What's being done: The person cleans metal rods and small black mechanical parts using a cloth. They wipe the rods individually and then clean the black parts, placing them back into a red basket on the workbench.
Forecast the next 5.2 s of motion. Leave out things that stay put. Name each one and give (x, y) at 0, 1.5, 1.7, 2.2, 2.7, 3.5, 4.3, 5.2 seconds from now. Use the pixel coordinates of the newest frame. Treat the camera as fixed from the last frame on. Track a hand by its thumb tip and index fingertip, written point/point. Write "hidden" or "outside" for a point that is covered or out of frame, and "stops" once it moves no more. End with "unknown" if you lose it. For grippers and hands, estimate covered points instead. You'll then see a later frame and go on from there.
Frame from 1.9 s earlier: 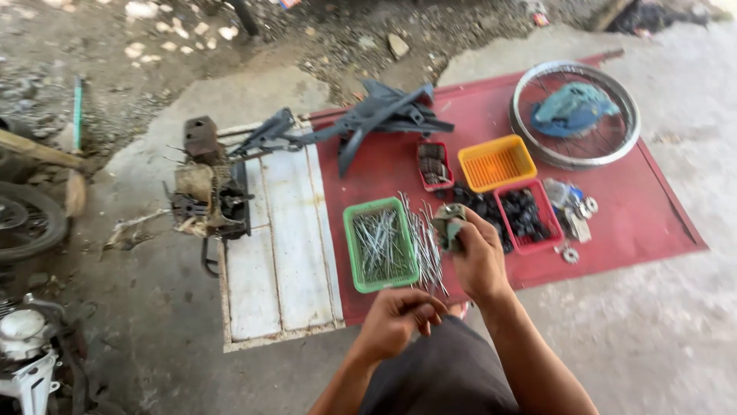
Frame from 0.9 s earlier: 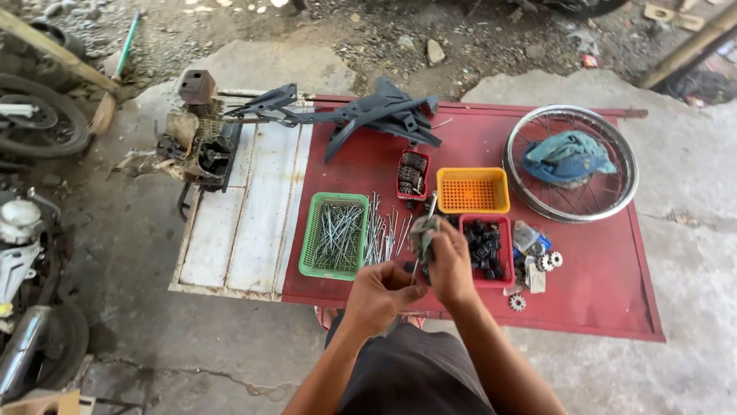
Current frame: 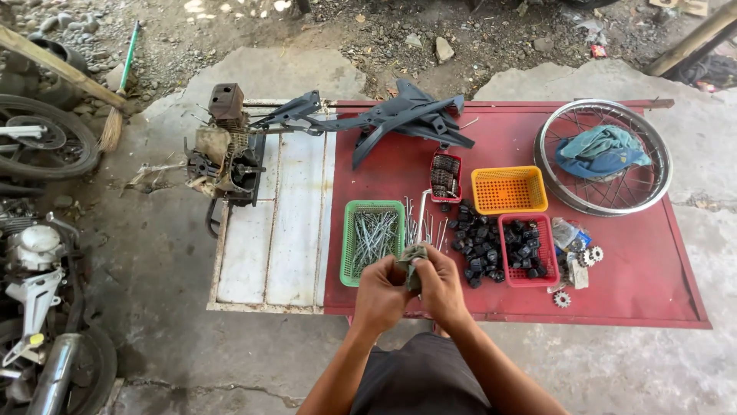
olive green cloth: (412, 263) (499, 227) (457, 250) (432, 241) (419, 260) (469, 268) (507, 253) (517, 263)
thin metal rod with bent tip: (419, 233) (493, 261) (461, 223) (436, 255) (421, 237) (439, 266) hidden hidden
small black mechanical part: hidden hidden hidden hidden hidden hidden (479, 250) (488, 267)
left hand: (421, 286)/(419, 279) (492, 294)/(493, 293) (466, 276)/(455, 276) (426, 286)/(422, 286) (406, 276)/(411, 275) (445, 276)/(443, 272) (481, 253)/(477, 240) (489, 282)/(507, 254)
right hand: (416, 261)/(401, 260) (508, 221)/(486, 228) (461, 246)/(448, 254) (437, 238)/(421, 238) (409, 259)/(410, 260) (470, 262)/(465, 264) (510, 251)/(504, 243) (497, 265)/(503, 243)

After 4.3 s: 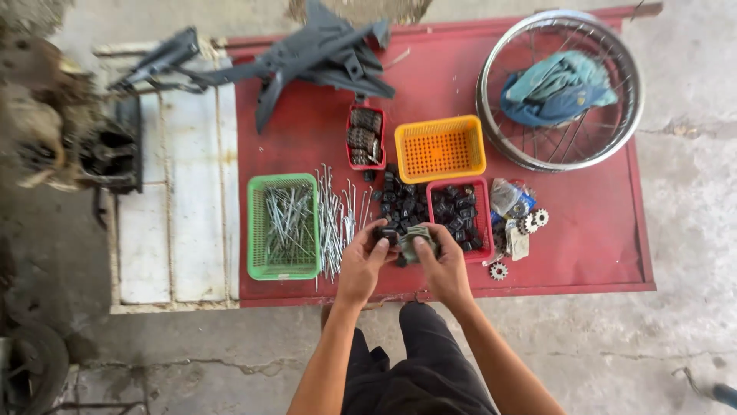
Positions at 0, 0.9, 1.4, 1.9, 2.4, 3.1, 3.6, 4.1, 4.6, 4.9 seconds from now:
olive green cloth: (415, 242) (348, 335) (473, 371) (484, 386) (365, 411) outside (462, 378) (376, 392) (366, 403) outside
small black mechanical part: (386, 236) (294, 355) (415, 374) (433, 407) (303, 398) outside (417, 367) (345, 345) (349, 351) (385, 382)
left hand: (386, 242)/(386, 222) (292, 378)/(321, 336) (424, 403)/(431, 357) outside/(439, 394) outside/(337, 382) outside (433, 394)/(442, 341) (358, 371)/(349, 338) (342, 380)/(371, 322) (377, 406)/(413, 369)
right hand: (417, 241)/(413, 229) (320, 339)/(334, 302) (444, 369)/(443, 333) (478, 384)/(448, 352) outside/(325, 355) outside/(401, 364) (452, 377)/(431, 347) (359, 405)/(344, 345) (351, 402)/(367, 348) outside/(403, 357)

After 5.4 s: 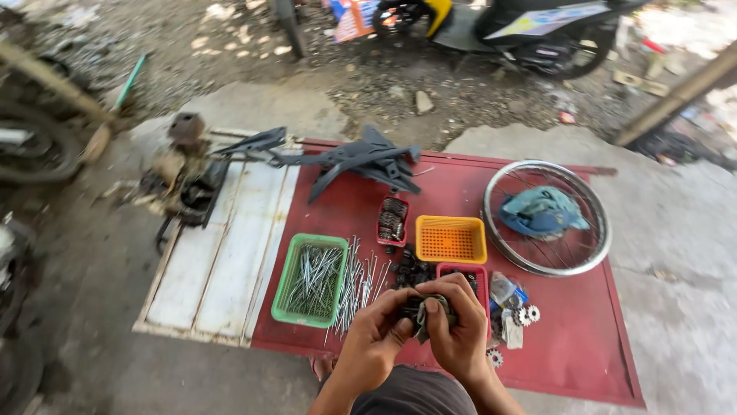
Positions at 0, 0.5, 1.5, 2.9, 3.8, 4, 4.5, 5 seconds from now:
olive green cloth: (433, 315) (400, 303) (442, 317) (360, 280) (436, 296) (429, 310) (381, 298) (330, 305)
small black mechanical part: (412, 309) (382, 302) (426, 304) hidden (411, 308) (405, 309) (358, 297) (316, 287)
left hand: (411, 328)/(424, 299) (386, 316)/(397, 291) (427, 321)/(442, 304) (356, 308)/(364, 271) (416, 322)/(412, 292) (410, 327)/(400, 303) (363, 315)/(362, 288) (313, 300)/(323, 273)
right hand: (429, 302)/(420, 290) (398, 288)/(390, 285) (450, 305)/(438, 291) (353, 283)/(364, 250) (425, 298)/(427, 276) (419, 309)/(419, 299) (371, 291)/(373, 291) (319, 306)/(334, 287)

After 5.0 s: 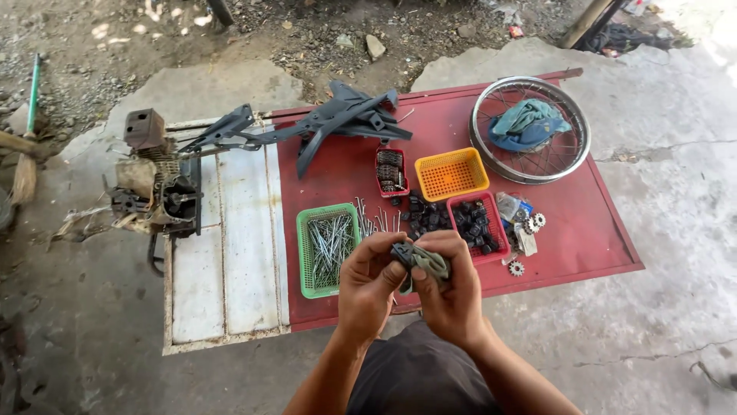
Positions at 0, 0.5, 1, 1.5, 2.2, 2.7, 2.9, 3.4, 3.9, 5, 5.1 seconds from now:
olive green cloth: (426, 266) (471, 251) (536, 232) (527, 227) (428, 272) (444, 250) (471, 249) (507, 242) (455, 244) (466, 236) (482, 231)
small black mechanical part: (402, 254) (444, 240) (510, 250) (494, 247) (405, 266) (423, 256) (445, 242) (485, 239) (428, 237) (444, 240) (458, 239)
left hand: (405, 267)/(402, 238) (452, 255)/(448, 225) (515, 259)/(505, 235) (487, 255)/(486, 234) (404, 268)/(416, 245) (430, 265)/(432, 242) (447, 247)/(450, 226) (495, 253)/(476, 227) (436, 243)/(432, 219) (449, 252)/(454, 232) (467, 245)/(468, 227)
right hand: (414, 271)/(421, 247) (467, 254)/(460, 228) (525, 227)/(520, 226) (523, 218)/(515, 210) (422, 272)/(423, 251) (437, 240)/(433, 237) (462, 244)/(461, 231) (514, 246)/(496, 215) (451, 248)/(452, 227) (461, 231)/(456, 227) (477, 229)/(472, 222)

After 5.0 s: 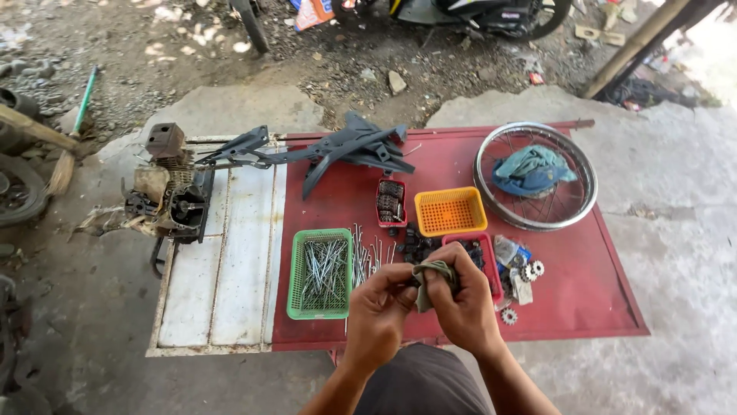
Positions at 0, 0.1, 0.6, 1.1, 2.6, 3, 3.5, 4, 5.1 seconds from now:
olive green cloth: (434, 281) (450, 278) (492, 292) (452, 283) (487, 283) (509, 271) (458, 278) (411, 280) (466, 291)
small black mechanical part: (413, 282) (429, 283) (462, 289) hidden (461, 281) (472, 288) (438, 290) (384, 287) (443, 285)
left hand: (418, 294)/(423, 276) (436, 289)/(439, 272) (463, 294)/(459, 276) (434, 295)/(432, 279) (461, 297)/(460, 267) (475, 304)/(460, 269) (444, 297)/(443, 271) (382, 289)/(375, 284) (458, 298)/(441, 258)
right hand: (431, 275)/(425, 271) (446, 276)/(441, 268) (490, 299)/(479, 278) (446, 285)/(439, 273) (475, 275)/(472, 269) (522, 250)/(498, 250) (451, 275)/(443, 265) (406, 281)/(397, 268) (459, 287)/(454, 267)

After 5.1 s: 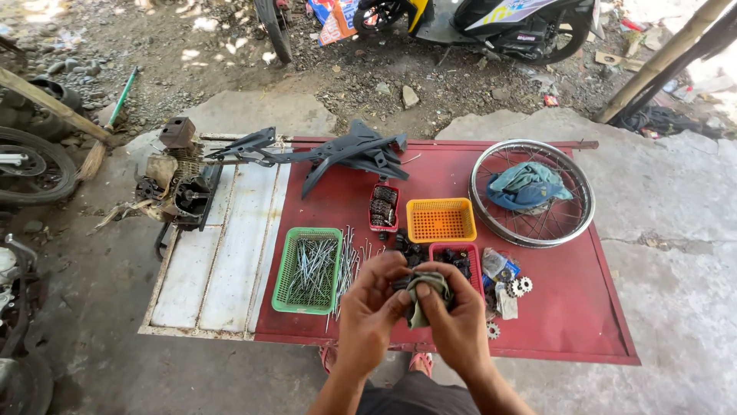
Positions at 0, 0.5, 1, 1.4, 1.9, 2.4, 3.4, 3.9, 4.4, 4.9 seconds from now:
olive green cloth: (425, 294) (425, 301) (377, 273) (360, 289) (390, 283) (469, 280) (380, 289) (430, 323) (448, 320) (415, 318)
small black mechanical part: (402, 285) (400, 295) (358, 268) (339, 276) (382, 283) (435, 291) (372, 280) (413, 310) (435, 316) hidden
left hand: (413, 299)/(403, 259) (406, 305)/(407, 287) (363, 280)/(366, 258) (337, 289)/(341, 268) (367, 298)/(368, 274) (442, 308)/(441, 273) (364, 282)/(372, 270) (408, 312)/(411, 301) (436, 320)/(432, 316) (397, 330)/(386, 322)
right hand: (419, 290)/(417, 271) (417, 298)/(413, 283) (372, 268)/(365, 255) (350, 284)/(350, 270) (382, 275)/(381, 268) (474, 266)/(459, 254) (372, 280)/(364, 270) (426, 311)/(424, 297) (443, 315)/(445, 310) (411, 312)/(410, 310)

